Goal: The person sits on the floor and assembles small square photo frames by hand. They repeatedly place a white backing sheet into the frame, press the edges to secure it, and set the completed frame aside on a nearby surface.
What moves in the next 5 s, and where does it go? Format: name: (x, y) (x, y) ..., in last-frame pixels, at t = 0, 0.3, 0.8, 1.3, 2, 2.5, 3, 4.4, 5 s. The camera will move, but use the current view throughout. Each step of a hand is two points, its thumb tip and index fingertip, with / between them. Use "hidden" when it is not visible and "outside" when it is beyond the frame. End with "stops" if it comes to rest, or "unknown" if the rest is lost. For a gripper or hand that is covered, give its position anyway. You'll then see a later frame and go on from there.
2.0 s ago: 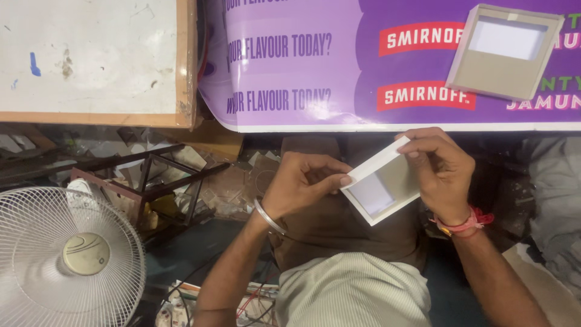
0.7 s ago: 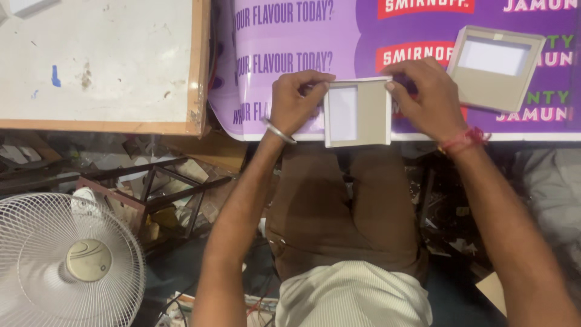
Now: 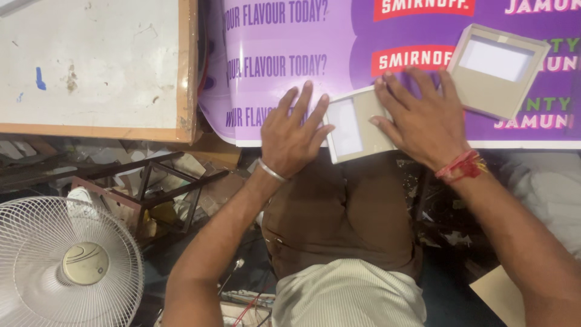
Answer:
small square white-edged cardboard frame: (360, 124) (363, 133) (362, 132) (356, 132) (369, 111) (363, 116) (363, 111) outside hidden
small square white-edged cardboard frame: (497, 71) (497, 71) (497, 71) (497, 71) (497, 71) (497, 71) (497, 71) (497, 71) (499, 86)
left hand: (328, 126)/(323, 103) (357, 132)/(339, 101) (383, 165)/(341, 105) (332, 154)/(304, 118) (346, 116)/(341, 65) (340, 118)/(356, 78) (377, 132)/(346, 71) (380, 60)/outside (379, 106)/(373, 68)
right hand: (375, 119)/(381, 82) (373, 125)/(375, 90) (370, 127)/(372, 92) (370, 130)/(381, 94) (370, 157)/(376, 135) (370, 148)/(361, 70) (359, 142)/(363, 77) (419, 106)/(423, 102) (446, 105)/(492, 74)

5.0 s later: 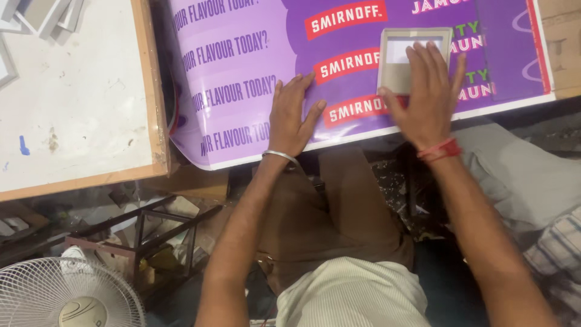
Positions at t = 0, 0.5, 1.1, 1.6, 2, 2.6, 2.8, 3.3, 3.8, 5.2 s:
small square white-edged cardboard frame: (415, 62) (335, 108) (386, 96) (350, 126) (343, 130) (337, 129) (337, 123) (327, 118) (326, 122) (327, 133)
left hand: (325, 104)/(311, 75) (329, 108)/(316, 77) (322, 103)/(314, 88) (343, 123)/(324, 91) (349, 139)/(305, 103) (348, 145)/(332, 114) (336, 175)/(312, 154) (306, 119)/(280, 76) (328, 137)/(294, 107) (329, 140)/(312, 98)
right hand: (380, 89)/(407, 54) (329, 153)/(331, 115) (390, 136)/(368, 52) (347, 157)/(337, 95) (343, 161)/(340, 104) (347, 156)/(339, 95) (331, 153)/(341, 99) (349, 152)/(323, 123) (344, 143)/(320, 97) (362, 152)/(315, 88)

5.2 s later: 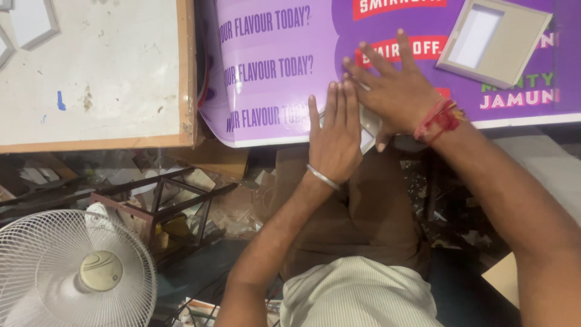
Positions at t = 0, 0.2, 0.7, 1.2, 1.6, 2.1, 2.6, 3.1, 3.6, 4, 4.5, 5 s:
small square white-edged cardboard frame: (354, 122) (351, 121) (347, 120) (345, 118) (342, 119) (341, 120) (340, 119) (331, 112) (349, 121) (341, 135) (338, 131) (335, 130)
left hand: (353, 130)/(345, 83) (350, 135)/(323, 97) (306, 119)/(291, 73) (305, 123)/(321, 110) (305, 114)/(294, 85) (324, 101)/(311, 97) (313, 104)/(300, 104) (313, 147)/(291, 128) (317, 100)/(317, 70) (309, 117)/(305, 102) (299, 121)/(287, 91) (298, 114)/(289, 91)
right hand: (384, 149)/(348, 76) (375, 153)/(346, 77) (374, 148)/(345, 75) (374, 149)/(345, 79) (372, 147)/(342, 83) (369, 147)/(340, 81) (364, 149)/(344, 80) (328, 144)/(364, 92) (345, 146)/(347, 91) (331, 135)/(338, 96) (347, 104)/(335, 97) (350, 101)/(335, 96)

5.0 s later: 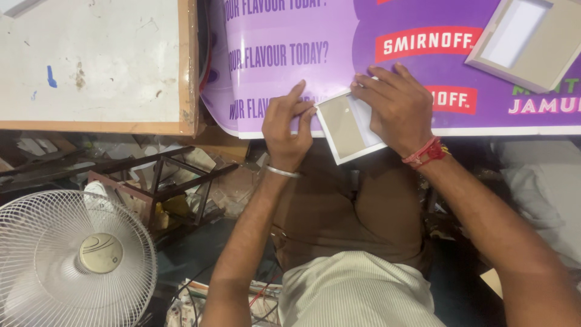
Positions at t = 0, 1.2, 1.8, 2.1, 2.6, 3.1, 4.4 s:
small square white-edged cardboard frame: (352, 125) (349, 117) (350, 119) (350, 120) (350, 121) (335, 155) hidden
left hand: (312, 105)/(303, 80) (346, 85)/(332, 85) (363, 82)/(347, 82) (327, 97)/(314, 99) (373, 72)/(358, 74) (344, 128)/(340, 118) (344, 250)/(368, 222)
right hand: (371, 93)/(355, 87) (367, 86)/(352, 83) (371, 88)/(373, 67) (367, 90)/(383, 69) (368, 92)/(384, 80) (387, 80)/(399, 79) (479, 280)/(473, 265)

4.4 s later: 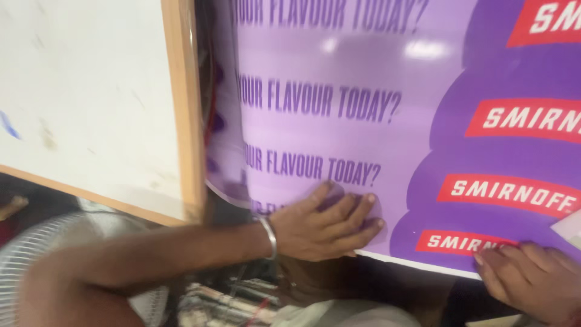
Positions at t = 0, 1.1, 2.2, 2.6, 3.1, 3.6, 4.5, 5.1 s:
small square white-edged cardboard frame: (572, 229) (572, 229) (371, 111) (368, 113) (366, 113) (354, 109) (351, 124) (353, 120)
left hand: (353, 251)/(374, 221) (325, 131)/(322, 103) (341, 96)/(342, 85) (355, 110)/(350, 81) (362, 123)/(332, 81) (338, 119)/(300, 82) (345, 118)/(340, 85) (351, 130)/(321, 87)
right hand: (490, 271)/(482, 256) (444, 102)/(451, 90) (375, 148)/(409, 79) (379, 157)/(366, 82) (368, 155)/(365, 90) (340, 151)/(371, 84) (382, 155)/(356, 89) (370, 155)/(357, 86)

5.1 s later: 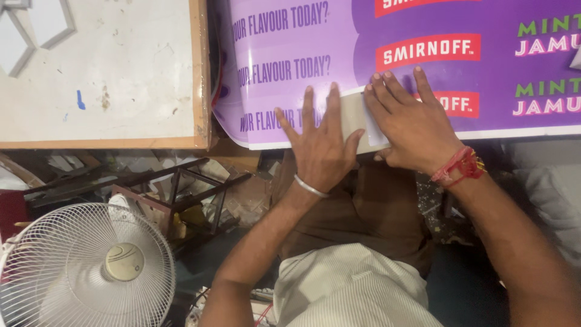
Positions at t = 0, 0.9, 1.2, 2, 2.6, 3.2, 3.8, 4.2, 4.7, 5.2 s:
small square white-edged cardboard frame: (365, 121) (359, 130) (354, 128) (353, 131) (346, 127) (356, 128) (351, 126) (351, 129) (347, 132) (352, 128)
left hand: (361, 132)/(332, 88) (352, 119)/(351, 80) (348, 117)/(361, 78) (338, 92)/(328, 96) (289, 122)/(286, 125) (329, 112)/(327, 75) (367, 145)/(326, 102) (309, 112)/(289, 83) (302, 103)/(315, 98) (322, 127)/(324, 99)
right hand: (381, 157)/(370, 87) (348, 165)/(370, 111) (346, 165)/(371, 112) (345, 166)/(365, 117) (335, 164)/(369, 114) (370, 164)/(384, 116) (362, 161)/(360, 96) (358, 169)/(359, 98) (353, 170)/(356, 100) (351, 168)/(358, 99)

